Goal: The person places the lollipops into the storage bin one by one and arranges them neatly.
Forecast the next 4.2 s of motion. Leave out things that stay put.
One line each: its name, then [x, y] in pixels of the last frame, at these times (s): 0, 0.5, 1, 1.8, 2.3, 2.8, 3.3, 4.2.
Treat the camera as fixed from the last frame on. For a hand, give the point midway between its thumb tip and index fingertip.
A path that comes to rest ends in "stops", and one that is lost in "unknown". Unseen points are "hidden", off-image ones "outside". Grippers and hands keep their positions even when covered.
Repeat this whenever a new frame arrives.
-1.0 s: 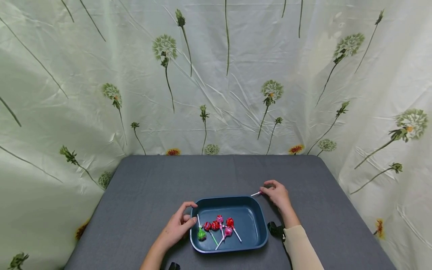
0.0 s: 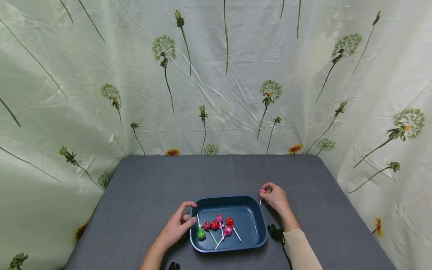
pink lollipop with a white stick: [262, 194] [263, 193] [264, 192] [266, 187] [255, 196] [243, 210] [239, 217] hidden
right hand: [261, 193] [261, 193] [262, 191] [264, 184] [252, 194] [239, 208] [234, 218] unknown

